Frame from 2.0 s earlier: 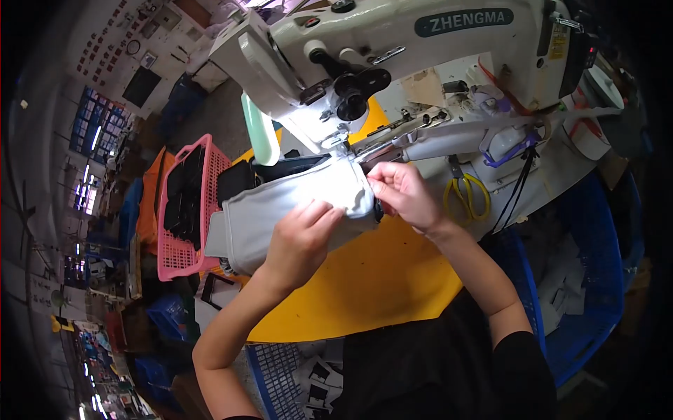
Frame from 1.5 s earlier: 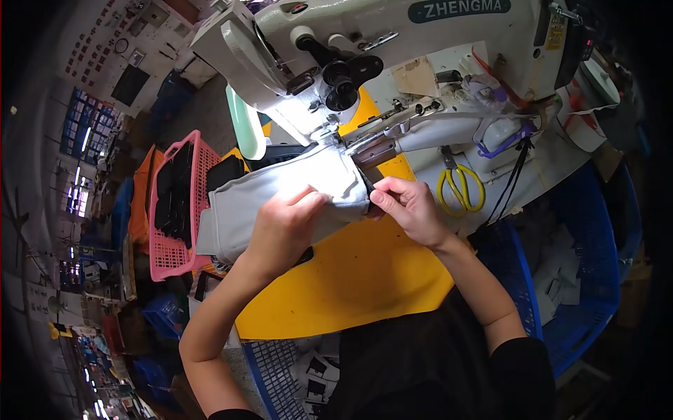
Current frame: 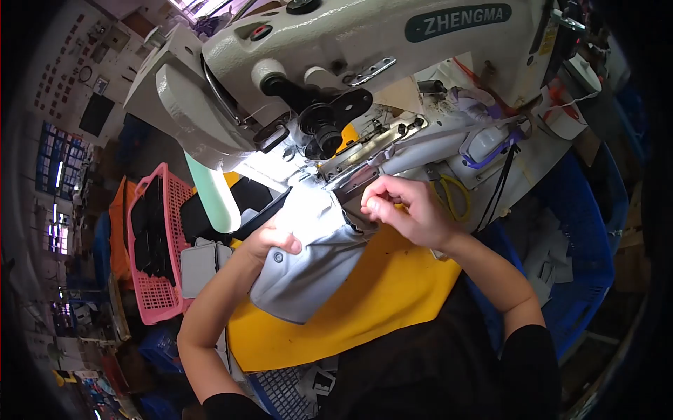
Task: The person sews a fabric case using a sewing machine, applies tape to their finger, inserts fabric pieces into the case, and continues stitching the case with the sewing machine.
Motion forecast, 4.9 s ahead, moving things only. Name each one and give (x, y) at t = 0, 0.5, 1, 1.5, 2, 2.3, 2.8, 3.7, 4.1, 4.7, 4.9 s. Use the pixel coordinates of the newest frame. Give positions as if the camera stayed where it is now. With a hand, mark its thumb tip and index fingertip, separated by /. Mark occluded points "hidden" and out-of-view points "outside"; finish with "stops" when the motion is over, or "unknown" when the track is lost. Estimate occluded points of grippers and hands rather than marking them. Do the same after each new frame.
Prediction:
gray fabric case with strap: (309, 250) (313, 254) (309, 259) (273, 254) (266, 244) (253, 227) (244, 214) (257, 232) (263, 247) (264, 237) (265, 229)
left hand: (293, 250)/(324, 204) (293, 248)/(338, 210) (297, 240)/(323, 205) (322, 259)/(314, 231) (306, 247)/(310, 223) (295, 219)/(297, 201) (293, 218)/(292, 197) (279, 203)/(272, 193) (210, 279)/(182, 264) (204, 259)/(183, 248) (204, 289)/(188, 279)
right hand: (367, 208)/(368, 209) (361, 223)/(363, 222) (355, 230)/(360, 227) (346, 232)/(356, 233) (343, 221)/(349, 223) (334, 206)/(340, 208) (313, 221)/(322, 214) (323, 222)/(336, 239) (329, 217)/(344, 241) (354, 210)/(373, 229) (446, 191)/(459, 207)

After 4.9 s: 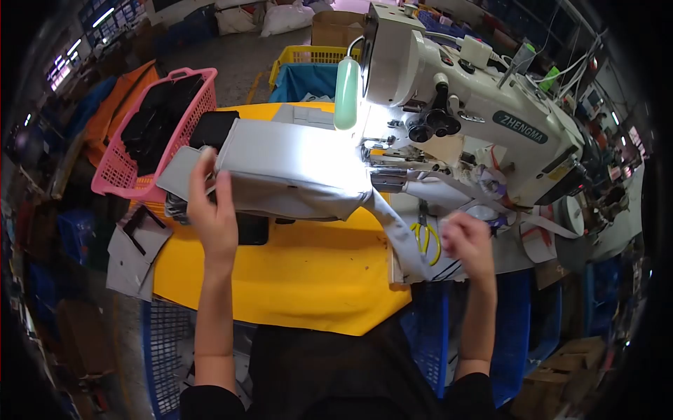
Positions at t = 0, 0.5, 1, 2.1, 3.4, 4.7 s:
gray fabric case with strap: (294, 170) (292, 164) (282, 144) (265, 177) (268, 175) (284, 168)
left hand: (225, 174)/(214, 157) (324, 233)/(329, 237) (297, 170)/(318, 162) (286, 189)/(311, 177) (283, 190)/(303, 183) (293, 173)/(318, 164)
right hand: (450, 219)/(451, 236) (600, 138)/(596, 141) (603, 164)/(596, 153) (506, 182)/(515, 175) (517, 185)/(520, 180) (421, 198)/(422, 192)

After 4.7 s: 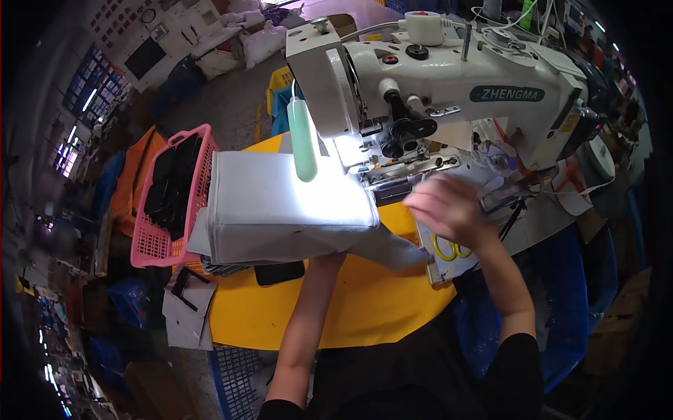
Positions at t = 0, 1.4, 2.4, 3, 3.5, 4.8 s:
gray fabric case with strap: (292, 208) (292, 189) (289, 178) (255, 177) (253, 136) (374, 322)
left hand: (302, 210)/(325, 191) (317, 198)/(335, 188) (320, 190)/(338, 178) (274, 185)/(291, 170) (262, 146)/(273, 134) (378, 280)/(381, 266)
right hand: (425, 204)/(422, 200) (616, 92)/(606, 87) (581, 45)/(581, 53) (607, 118)/(604, 108) (439, 149)/(439, 136) (405, 280)/(395, 251)

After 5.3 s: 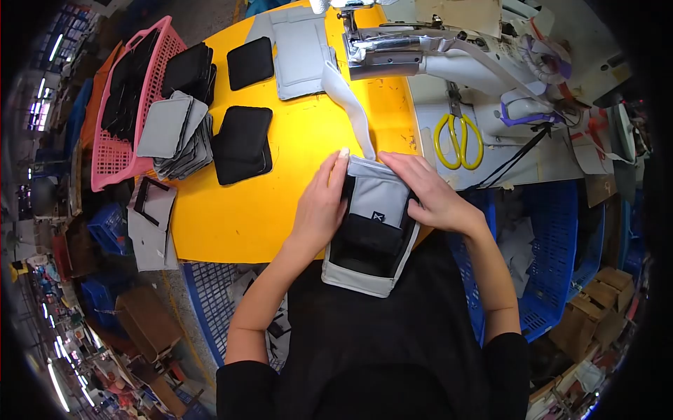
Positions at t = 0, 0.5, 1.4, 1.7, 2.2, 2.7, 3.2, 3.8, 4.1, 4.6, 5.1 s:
gray fabric case with strap: (370, 226) (366, 226) (348, 221) (348, 221) (353, 228) (347, 228) (347, 239) hidden hidden hidden hidden
left hand: (343, 198)/(346, 159) (350, 179)/(354, 155) (302, 199)/(294, 187) (333, 189)/(328, 177) (352, 215)/(356, 206) (339, 211)/(340, 195) (305, 246)/(300, 212) outside (314, 56)/(314, 52) (351, 66)/(339, 58) (343, 34)/(340, 32)
right hand: (413, 201)/(385, 157) (400, 209)/(367, 160) (333, 261)/(325, 250) (371, 208)/(364, 193) (365, 163)/(364, 166) (362, 167)/(359, 163) (403, 232)/(386, 214) (424, 243)/(420, 236) (422, 237)/(418, 231) (435, 145)/(425, 133) (456, 53)/(463, 48)

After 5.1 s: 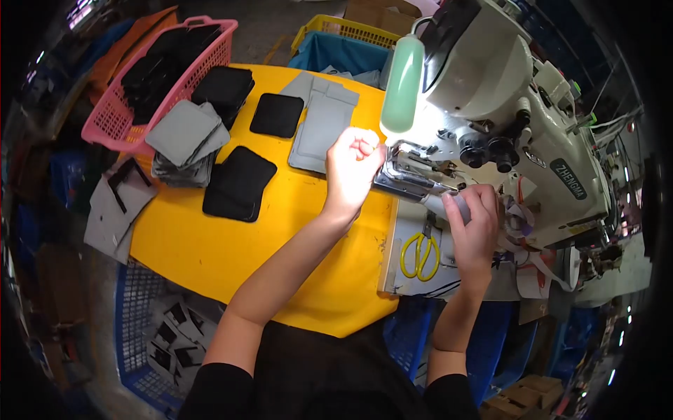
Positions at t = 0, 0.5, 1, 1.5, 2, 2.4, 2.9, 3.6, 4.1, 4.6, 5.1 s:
open-ended gray fabric case with black lining: (118, 202) (118, 202) (118, 202) (118, 202) (118, 202) (118, 202) (119, 202) (209, 269) (276, 311) (321, 327) (287, 340)
left hand: (383, 153)/(381, 150) (383, 166)/(381, 159) (330, 305)/(329, 306) unknown
right hand: (454, 201)/(460, 199) (462, 215)/(459, 215) (437, 261)/(439, 257) (393, 256)/(393, 253) (392, 257)/(391, 254) (392, 259)/(391, 256) (393, 258)/(393, 256) (306, 314)/(295, 312) (325, 301)/(311, 301) (371, 291)/(370, 297) (385, 278)/(383, 256)

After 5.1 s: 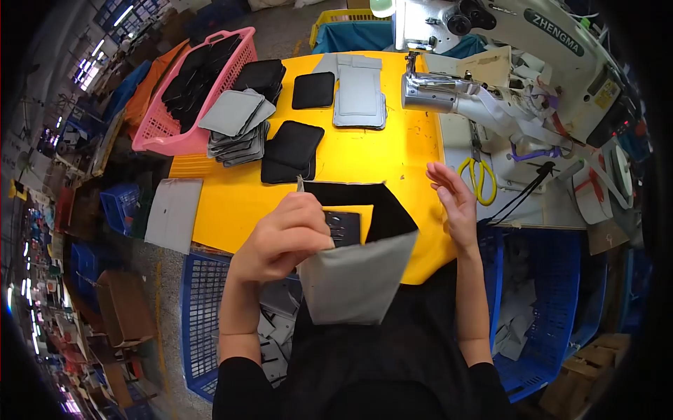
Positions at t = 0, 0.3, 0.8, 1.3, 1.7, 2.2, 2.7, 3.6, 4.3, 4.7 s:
open-ended gray fabric case with black lining: (352, 257) (331, 251) (307, 248) (303, 243) (319, 245) (359, 240) (372, 244) (370, 246) (385, 200) (372, 102)
black square fabric piece: (293, 147) (293, 147) (293, 147) (324, 180) (342, 184) (362, 181) (376, 237) (377, 245) (397, 172) hidden
left hand: (317, 246)/(323, 246) (299, 258)/(300, 250) (303, 253)/(300, 246) (310, 261)/(305, 253) (323, 261)/(320, 253) (350, 255)/(353, 245) (350, 246)/(350, 240) (346, 246)/(345, 239) (370, 161)/(362, 157) (394, 77)/(392, 78)
right hand: (442, 188)/(435, 168) (393, 226)/(384, 198) (321, 173)/(314, 165) (336, 187)/(329, 177) (330, 173)/(326, 152) (398, 167)/(403, 158) (394, 247)/(391, 234) (406, 253)/(422, 243) (414, 189)/(425, 194) (420, 111)/(424, 120)

